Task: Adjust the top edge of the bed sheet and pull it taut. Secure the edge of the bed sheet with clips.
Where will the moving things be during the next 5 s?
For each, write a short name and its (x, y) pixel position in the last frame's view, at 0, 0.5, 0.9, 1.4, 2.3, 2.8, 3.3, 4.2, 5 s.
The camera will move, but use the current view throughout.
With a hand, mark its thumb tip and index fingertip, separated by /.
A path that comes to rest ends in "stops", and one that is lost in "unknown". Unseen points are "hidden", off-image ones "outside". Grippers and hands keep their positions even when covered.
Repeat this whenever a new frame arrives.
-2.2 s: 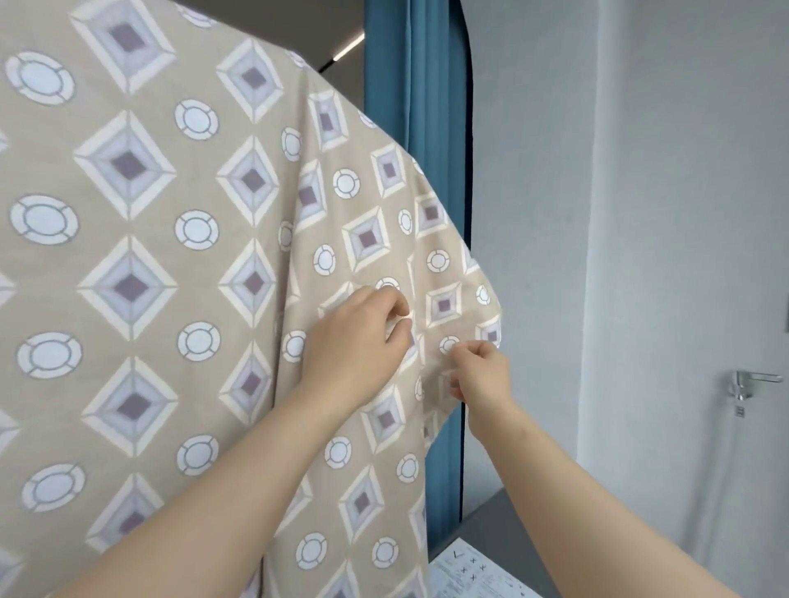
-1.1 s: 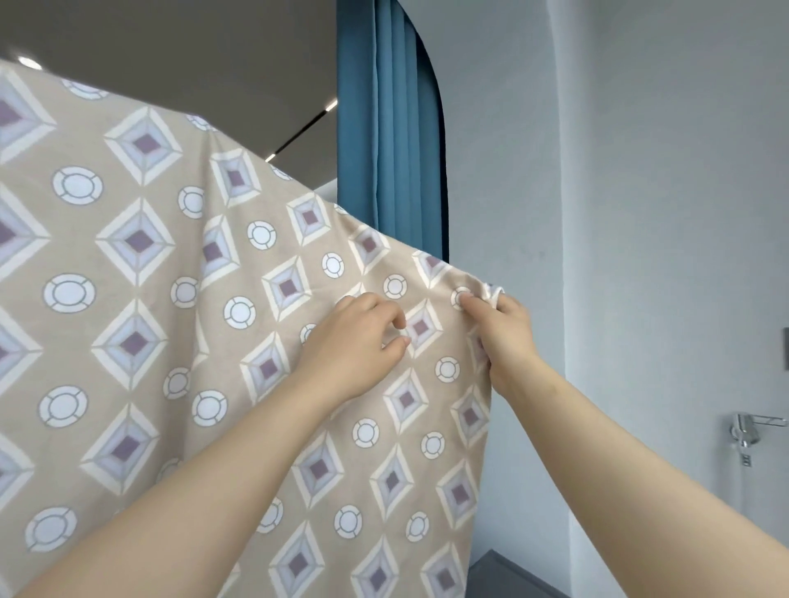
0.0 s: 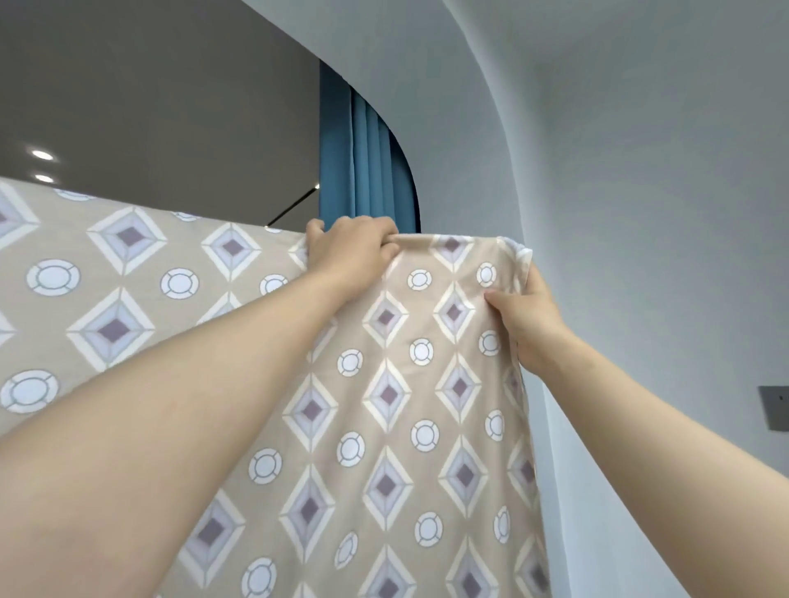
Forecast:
beige diamond-patterned bed sheet: (308, 432) (292, 435) (261, 465) (74, 390) outside outside (10, 478) outside outside
left hand: (393, 234)/(389, 238) (347, 255)/(357, 264) (371, 329)/(382, 298) (307, 318)/(310, 288) (227, 292)/(239, 281) (217, 342)/(202, 325) (242, 455)/(237, 432) outside outside
right hand: (487, 294)/(490, 248) (455, 347)/(460, 341) (446, 373)/(448, 374) (342, 351)/(312, 368) (291, 291)/(254, 309) (319, 352)/(312, 358) (340, 457)/(347, 474) outside outside

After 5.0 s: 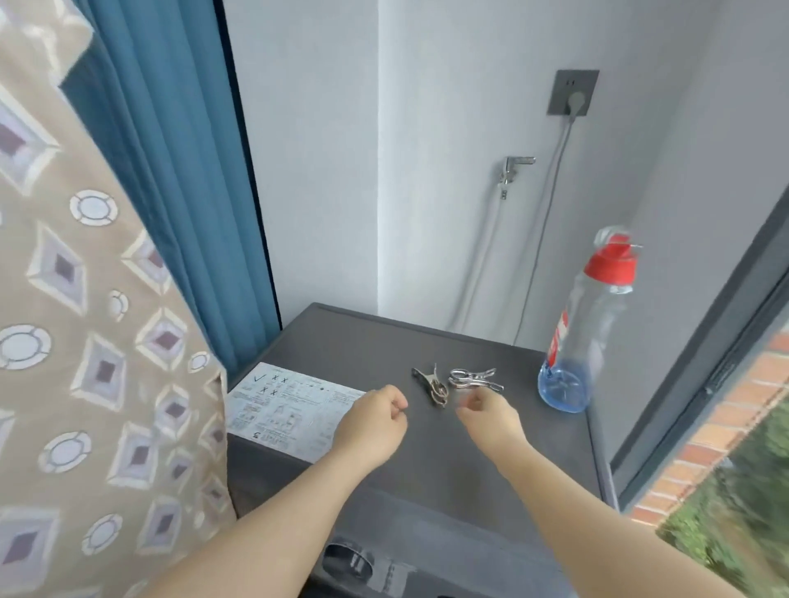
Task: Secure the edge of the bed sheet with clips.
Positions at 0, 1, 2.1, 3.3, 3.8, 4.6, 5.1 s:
metal clothes clip: (475, 379) (438, 426) hidden hidden hidden hidden hidden
metal clothes clip: (432, 386) (401, 438) hidden hidden hidden hidden hidden
left hand: (396, 408)/(405, 399) (380, 446)/(398, 440) unknown
right hand: (463, 409)/(458, 406) (468, 433)/(462, 430) unknown

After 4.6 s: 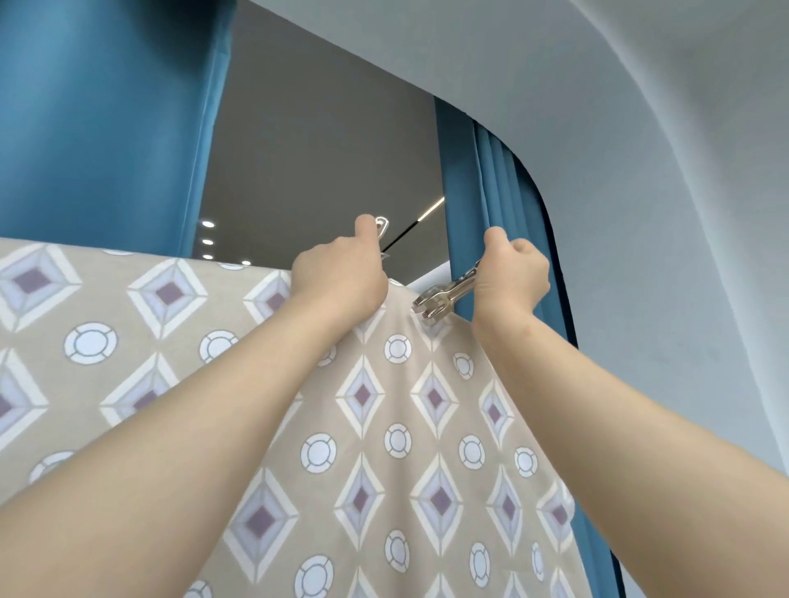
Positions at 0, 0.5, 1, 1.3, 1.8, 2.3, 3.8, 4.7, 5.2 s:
beige diamond-patterned bed sheet: (333, 432) (344, 429) (335, 437) (338, 440) (212, 476) stops
metal clothes clip: (448, 295) (440, 290) (426, 317) (431, 314) (448, 311) (444, 380) hidden hidden hidden
metal clothes clip: (381, 234) (384, 237) (377, 236) (384, 237) (399, 299) outside hidden hidden hidden
left hand: (354, 260)/(359, 233) (354, 261)/(359, 250) (349, 258)/(353, 250) (351, 258)/(355, 253) (385, 314)/(378, 319) outside unknown
right hand: (494, 240)/(504, 266) (484, 231)/(497, 255) (448, 263)/(470, 278) (459, 261)/(464, 281) (476, 284)/(476, 279) outside unknown

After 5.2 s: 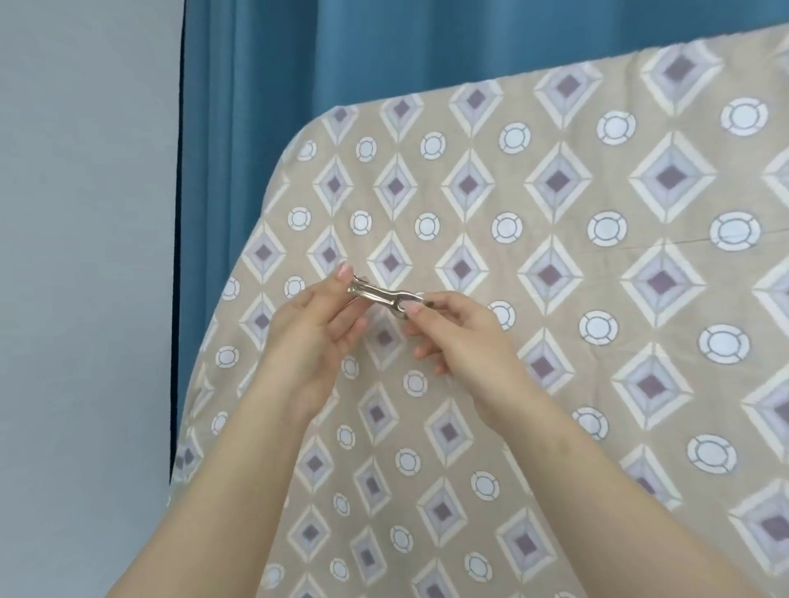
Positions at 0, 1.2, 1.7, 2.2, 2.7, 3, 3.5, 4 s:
beige diamond-patterned bed sheet: (530, 321) (404, 266) (413, 272) (414, 268) stops
metal clothes clip: (387, 297) (284, 111) (277, 107) (277, 102) (282, 98) (282, 98) (309, 123) (308, 117)
left hand: (348, 266)/(357, 275) (246, 66)/(255, 87) (256, 69)/(257, 75) (248, 57)/(252, 68) (250, 49)/(254, 64) (255, 48)/(255, 60) (288, 72)/(288, 85) (298, 102)/(296, 91)
right hand: (406, 299)/(405, 304) (342, 90)/(356, 117) (344, 97)/(368, 113) (345, 97)/(369, 115) (339, 94)/(366, 110) stops

